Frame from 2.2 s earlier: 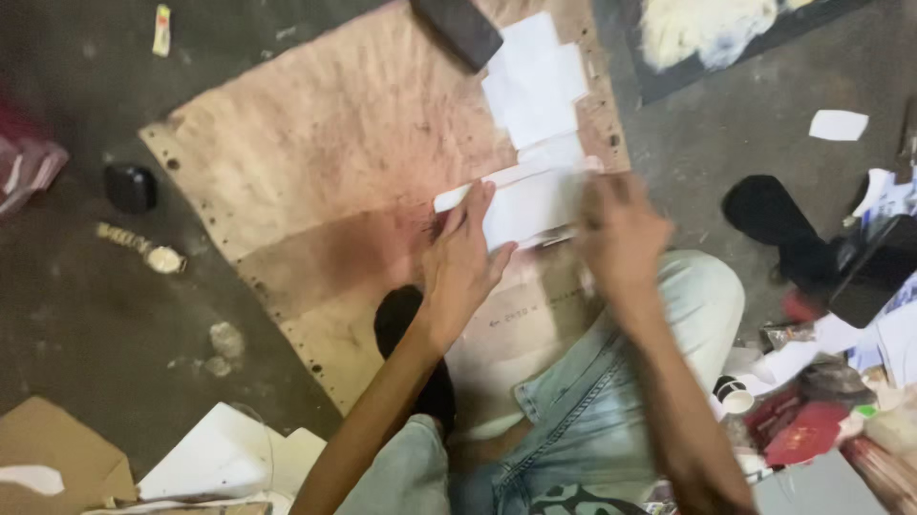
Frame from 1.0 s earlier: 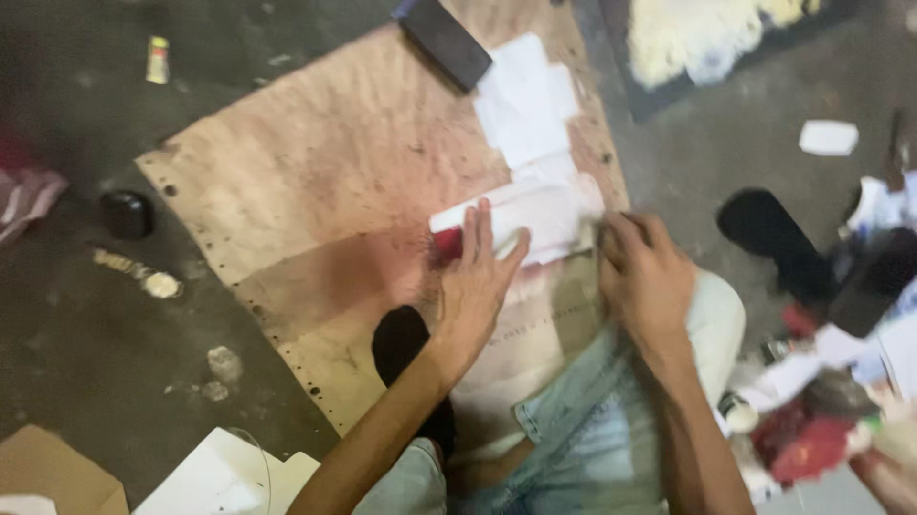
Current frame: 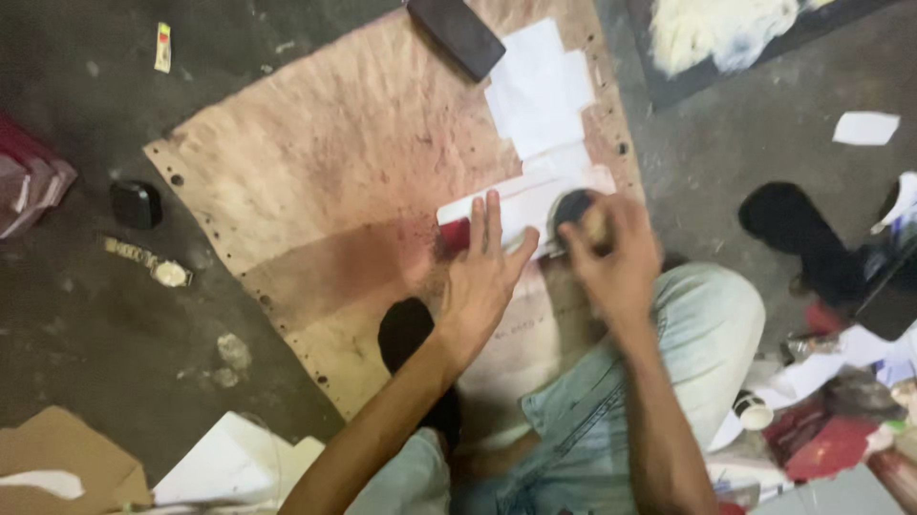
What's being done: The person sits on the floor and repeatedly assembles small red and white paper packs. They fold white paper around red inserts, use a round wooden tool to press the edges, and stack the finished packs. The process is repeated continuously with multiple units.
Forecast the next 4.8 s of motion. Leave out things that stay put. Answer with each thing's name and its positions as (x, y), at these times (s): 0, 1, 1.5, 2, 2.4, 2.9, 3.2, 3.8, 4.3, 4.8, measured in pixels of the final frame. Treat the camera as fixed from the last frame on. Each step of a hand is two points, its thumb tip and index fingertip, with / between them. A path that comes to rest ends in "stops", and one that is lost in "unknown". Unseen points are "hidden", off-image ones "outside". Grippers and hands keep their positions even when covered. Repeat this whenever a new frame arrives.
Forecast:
round wooden pressing tool with dark base: (583, 222) (558, 222) (589, 240) (557, 242) (701, 52) (709, 55) stops
stack of red and white paper blanks: (516, 215) (509, 217) (517, 217) (511, 219) (529, 215) (520, 216) (522, 222) (536, 223) (534, 228) (434, 337)
left hand: (489, 257)/(531, 226) (512, 263)/(484, 188) (512, 263)/(487, 197) (508, 258)/(482, 185) (521, 262)/(510, 193) (507, 262)/(512, 205) (522, 258)/(509, 215) (500, 228)/(510, 174) (497, 229)/(514, 183) (442, 339)/(437, 305)
right hand: (577, 227)/(611, 196) (531, 227)/(573, 194) (554, 245)/(607, 215) (520, 238)/(569, 204) (673, 90)/(726, 19) (531, 215)/(538, 196) (564, 241)/(548, 178) (542, 276)/(600, 217) (521, 315)/(552, 282) (475, 335)/(467, 310)

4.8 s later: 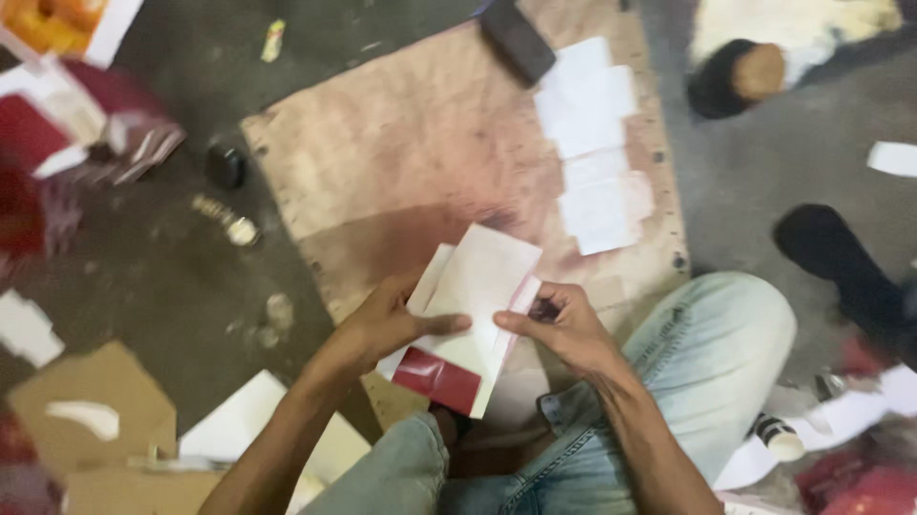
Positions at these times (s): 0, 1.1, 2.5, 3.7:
stack of red and white paper blanks: (463, 318) (474, 293) hidden hidden
left hand: (471, 318)/(468, 290) (430, 306)/(414, 286) unknown
right hand: (502, 319)/(497, 298) (530, 279)/(514, 277) (502, 294)/(500, 276) (481, 72)/(479, 63)

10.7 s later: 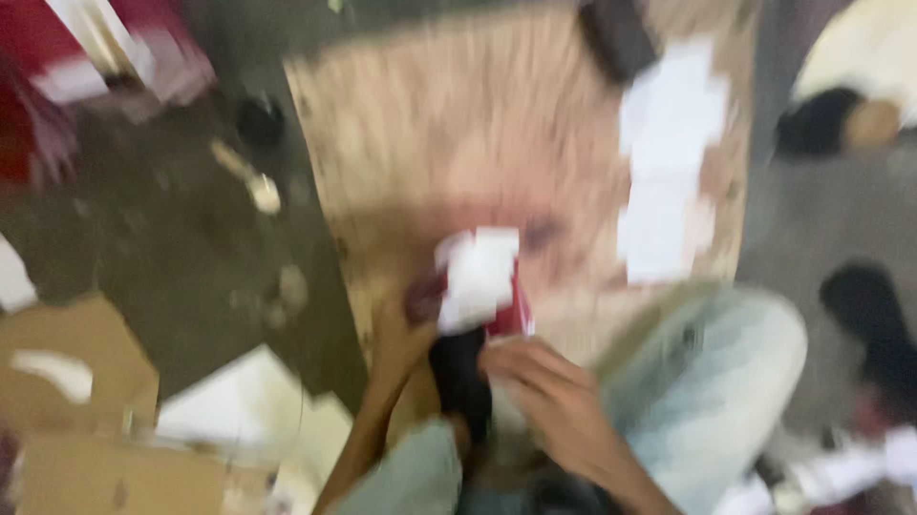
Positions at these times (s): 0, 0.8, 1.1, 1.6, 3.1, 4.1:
right hand: (523, 346)/(525, 325) (514, 307)/(513, 288) (521, 318)/(516, 291) (517, 313)/(515, 291) stops

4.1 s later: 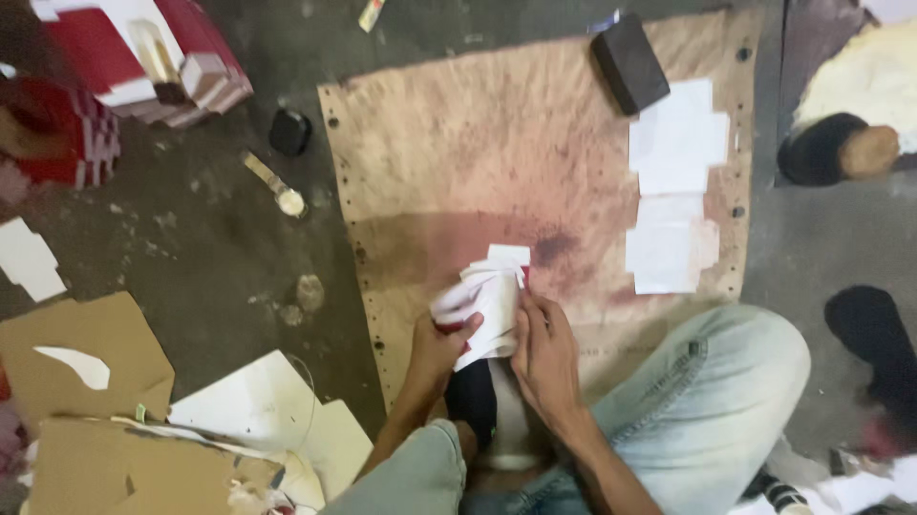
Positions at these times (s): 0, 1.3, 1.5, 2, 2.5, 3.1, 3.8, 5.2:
stack of red and white paper blanks: (477, 310) (462, 280) (473, 289) (475, 286) (466, 284) (470, 294) (468, 287) (485, 308)
left hand: (466, 310)/(460, 290) (465, 304)/(457, 286) (467, 305)/(459, 286) (462, 302)/(456, 284) (462, 299)/(451, 275) (461, 299)/(452, 276) (446, 298)/(432, 272) (461, 300)/(452, 280)
right hand: (520, 324)/(519, 301) (519, 321)/(522, 301) (516, 319)/(517, 298) (515, 321)/(519, 299) (515, 321)/(518, 298) (510, 320)/(513, 300) (514, 365)/(527, 334) (512, 326)/(515, 304)

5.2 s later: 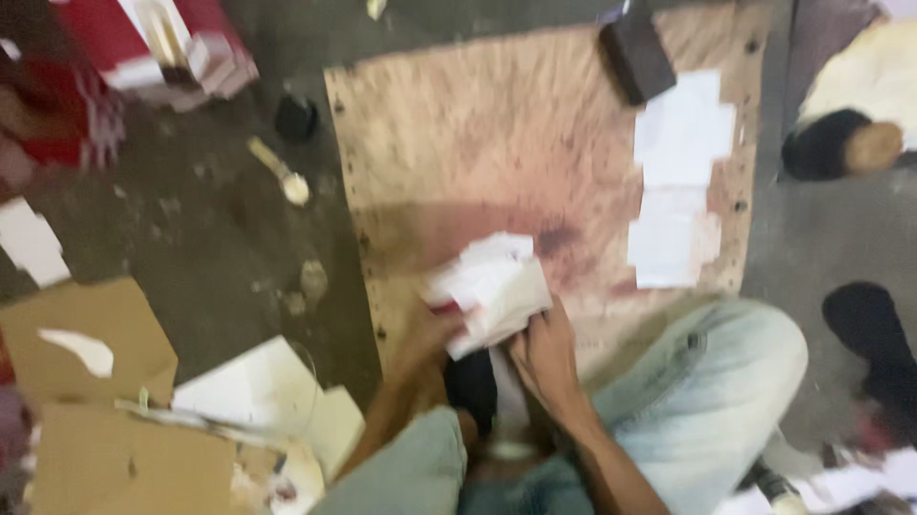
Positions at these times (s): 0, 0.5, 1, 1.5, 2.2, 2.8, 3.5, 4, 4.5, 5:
stack of red and white paper blanks: (487, 299) (484, 295) (484, 292) (474, 290) (469, 282) (451, 271) (468, 278) (476, 278) (479, 279) (448, 268)

